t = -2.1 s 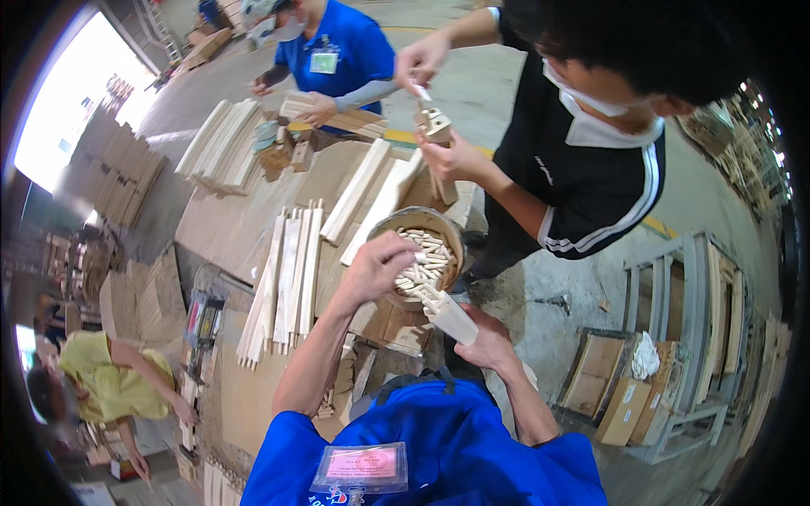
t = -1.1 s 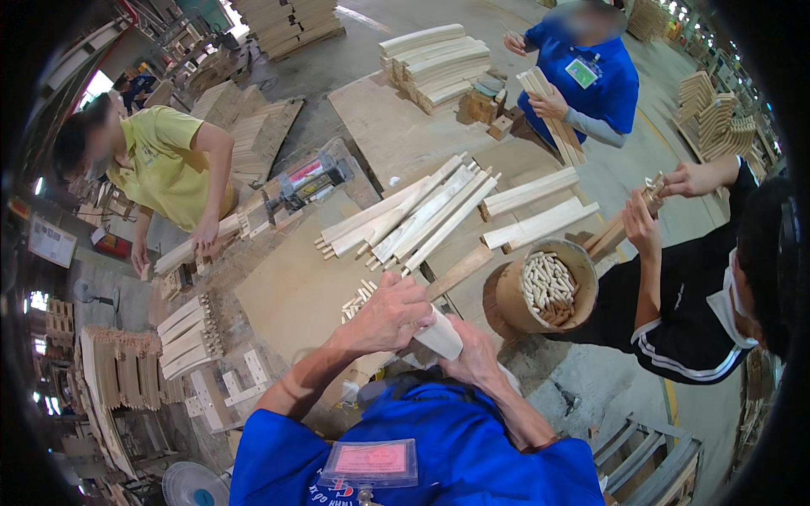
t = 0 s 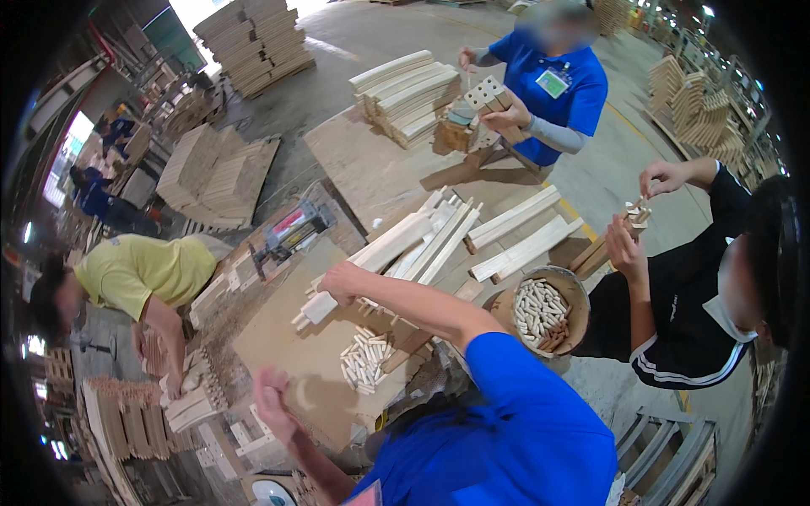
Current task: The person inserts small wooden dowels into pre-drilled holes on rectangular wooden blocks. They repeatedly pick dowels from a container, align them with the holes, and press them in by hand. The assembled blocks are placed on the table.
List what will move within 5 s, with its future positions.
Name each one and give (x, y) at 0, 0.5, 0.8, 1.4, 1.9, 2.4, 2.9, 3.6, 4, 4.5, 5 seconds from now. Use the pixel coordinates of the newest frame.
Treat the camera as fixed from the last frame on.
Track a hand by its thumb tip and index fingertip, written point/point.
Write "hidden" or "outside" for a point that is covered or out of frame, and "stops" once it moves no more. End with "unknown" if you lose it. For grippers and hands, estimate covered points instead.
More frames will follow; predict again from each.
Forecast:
pair of drilled wooden blocks: (513, 219) (513, 219) (513, 219) (508, 297) (536, 401) (542, 382) (523, 377) (528, 378) (548, 381) (537, 371) (531, 373)
left hand: (264, 389)/(260, 369) (454, 267)/(444, 248) (487, 244)/(489, 209) (417, 324)/(452, 272) (541, 307)/(540, 301) (549, 303)/(547, 302) (538, 355)/(542, 352) (542, 352)/(543, 349) (541, 311)/(541, 308) (541, 330)/(548, 325) (539, 349)/(534, 346)
right hand: (348, 302)/(328, 292) (451, 366)/(456, 335) (495, 395)/(510, 370) (456, 312)/(453, 274) (530, 432)/(554, 393) (531, 412)/(554, 375) (520, 406)/(532, 369) (533, 403)/(540, 379) (539, 403)/(552, 375) (531, 390)/(545, 360) (527, 393)/(542, 364)

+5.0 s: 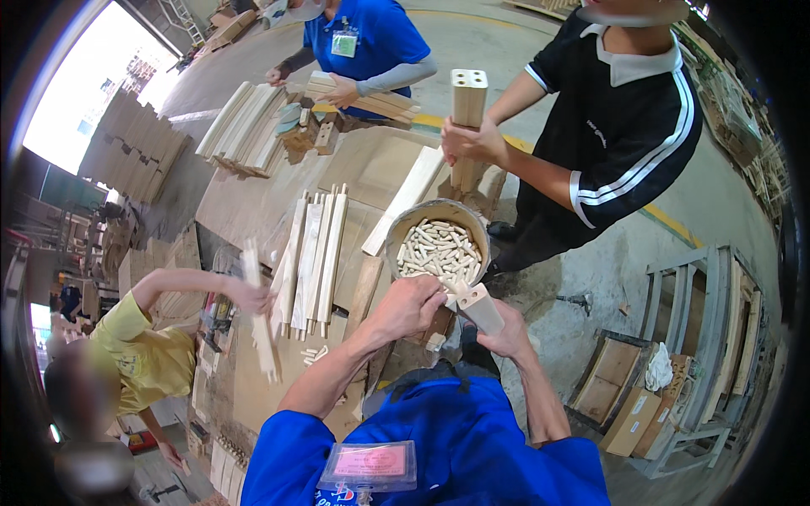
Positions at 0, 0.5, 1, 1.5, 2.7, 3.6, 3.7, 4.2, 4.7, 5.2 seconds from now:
pair of drilled wooden blocks: (480, 310) (482, 313) (486, 321) (483, 321) (449, 328) (490, 316) (482, 313) (459, 319) (530, 320) (528, 332)
left hand: (443, 293)/(440, 292) (447, 259)/(444, 258) (427, 277)/(423, 268) (429, 266)/(436, 258) (423, 318)/(429, 311) (450, 256)/(452, 252) (450, 274)/(452, 270) (421, 307)/(418, 298) (441, 267)/(443, 261) (440, 262)/(446, 252)
right hand: (478, 334)/(479, 298) (477, 337)/(482, 305) (481, 349)/(486, 320) (481, 348)/(485, 320) (463, 355)/(453, 321) (490, 345)/(491, 317) (482, 343)/(483, 313) (461, 343)/(458, 304) (519, 347)/(537, 313) (564, 328)/(556, 314)

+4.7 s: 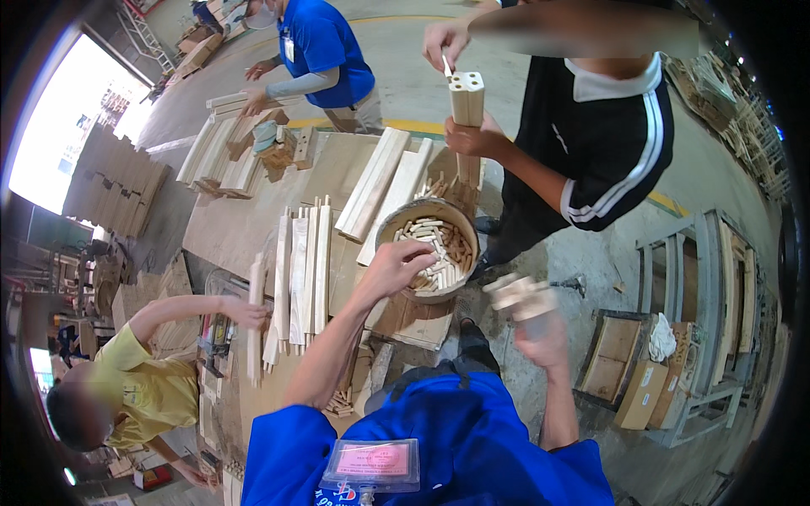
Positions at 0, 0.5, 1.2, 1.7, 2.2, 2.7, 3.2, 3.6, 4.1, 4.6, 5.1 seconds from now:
pair of drilled wooden blocks: (525, 304) (527, 318) (499, 326) (505, 322) (497, 313) (483, 314) (487, 297) (496, 296) (494, 300) (494, 289) (504, 287)
small wooden dowel: hidden hidden hidden hidden (450, 272) (441, 294) hidden hidden hidden hidden hidden
small wooden dowel: hidden hidden hidden hidden hidden hidden hidden (441, 294) (444, 319) hidden hidden
left hand: (429, 263)/(430, 258) (428, 259)/(432, 249) (450, 321)/(454, 315) (449, 275)/(455, 268) (446, 268)/(449, 268) (440, 306)/(436, 306) (420, 249)/(418, 252) (441, 293)/(447, 287) (447, 317)/(442, 319) (435, 276)/(432, 272) (443, 261)/(439, 260)
right hand: (518, 333)/(531, 296) (561, 308)/(550, 295) (535, 305)/(531, 299) (537, 304)/(532, 300) (525, 295)/(516, 289) (517, 292)/(510, 287) (524, 286)/(511, 278) (528, 290)/(513, 280) (533, 289)/(524, 284) stops

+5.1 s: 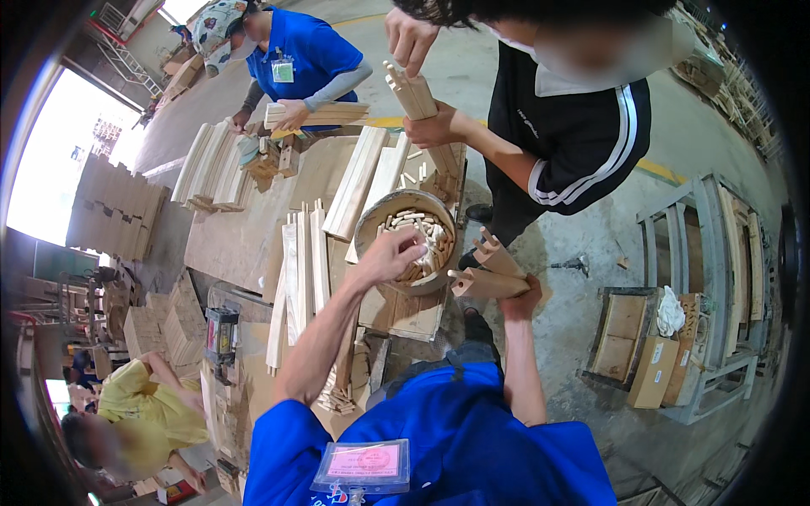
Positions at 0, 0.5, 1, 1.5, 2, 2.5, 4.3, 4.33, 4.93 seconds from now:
pair of drilled wooden blocks: (494, 273) (484, 281) (484, 297) (354, 285) (263, 306) (242, 329) (242, 329) (242, 329) hidden
pair of drilled wooden blocks: (354, 181) (354, 181) (354, 181) (354, 181) (354, 181) (354, 181) (494, 274) (510, 264) (473, 290)
left hand: (424, 252)/(421, 251) (432, 306)/(424, 309) (414, 329)/(408, 314) (361, 347)/(327, 318) (280, 328)/(269, 311) (294, 273)/(284, 260) (396, 257)/(396, 248) (411, 255)/(410, 246) (399, 253)/(399, 253)
right hand: (529, 272)/(517, 264) (524, 272)/(509, 264) (533, 281)/(523, 273) (346, 325)/(349, 305) (320, 311)/(332, 284) (318, 349)/(311, 326) (472, 343)/(465, 272) (482, 336)/(480, 266) (463, 326)/(453, 293)

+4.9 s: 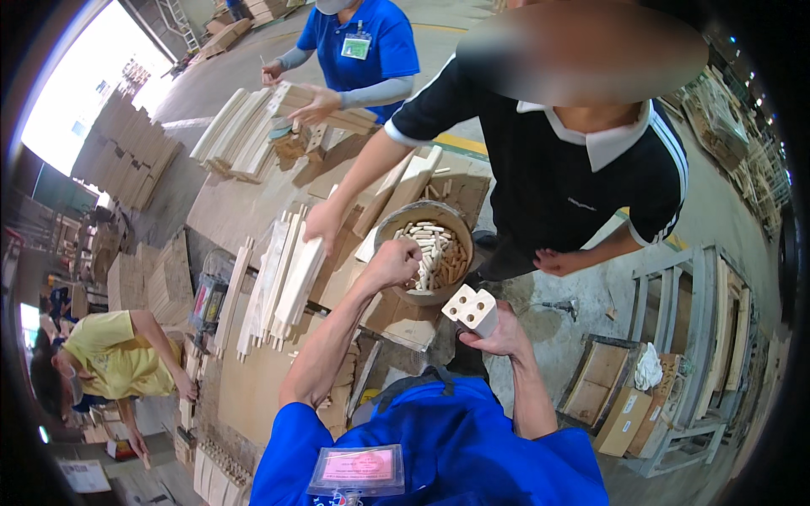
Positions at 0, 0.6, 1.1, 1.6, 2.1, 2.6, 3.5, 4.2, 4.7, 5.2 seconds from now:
pair of drilled wooden blocks: (473, 311) (449, 329) (432, 346) (467, 324) (479, 314) (456, 314) (448, 332) (494, 312) (474, 315) (439, 326)
small wooden dowel: hidden hidden hidden hidden hidden hidden hidden hidden (430, 286) (395, 299)
left hand: (415, 261)/(415, 260) (409, 326)/(415, 313) (395, 332)/(408, 323) (427, 263)/(423, 258) (422, 255)/(424, 249) (407, 299)/(408, 290) (427, 313)/(424, 312) (425, 274)/(427, 268) (431, 284)/(437, 281) (409, 311)/(407, 305)
right hand: (463, 342)/(460, 309) (439, 354)/(431, 319) (437, 363)/(426, 331) (465, 343)/(468, 309) (463, 338)/(469, 302) (442, 336)/(442, 300) (459, 340)/(457, 299) (479, 324)/(496, 288) (434, 340)/(441, 303) (417, 352)/(421, 313)

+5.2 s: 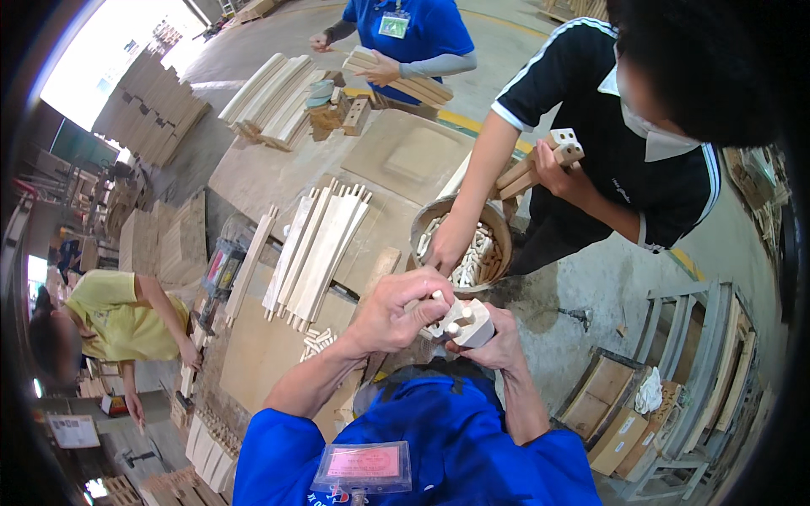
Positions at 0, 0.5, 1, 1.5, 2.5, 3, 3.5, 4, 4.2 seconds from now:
pair of drilled wooden blocks: (463, 323) (511, 310) (552, 306) (486, 302) (452, 311) (526, 359) (499, 320) (525, 323) (508, 322)
left hand: (452, 313)/(449, 306) (478, 271)/(483, 265) (453, 277)/(457, 276) (444, 290)/(447, 285) (416, 300)/(415, 282) (453, 346)/(471, 299) (516, 351)/(519, 300) (468, 259)/(464, 248) (460, 251)/(454, 249)
right hand: (445, 351)/(455, 312) (492, 333)/(511, 303) (520, 324)/(538, 299) (460, 333)/(469, 290) (427, 331)/(444, 295) (592, 348)/(584, 332) (513, 363)/(535, 341) (511, 342)/(541, 305) (501, 344)/(525, 305)

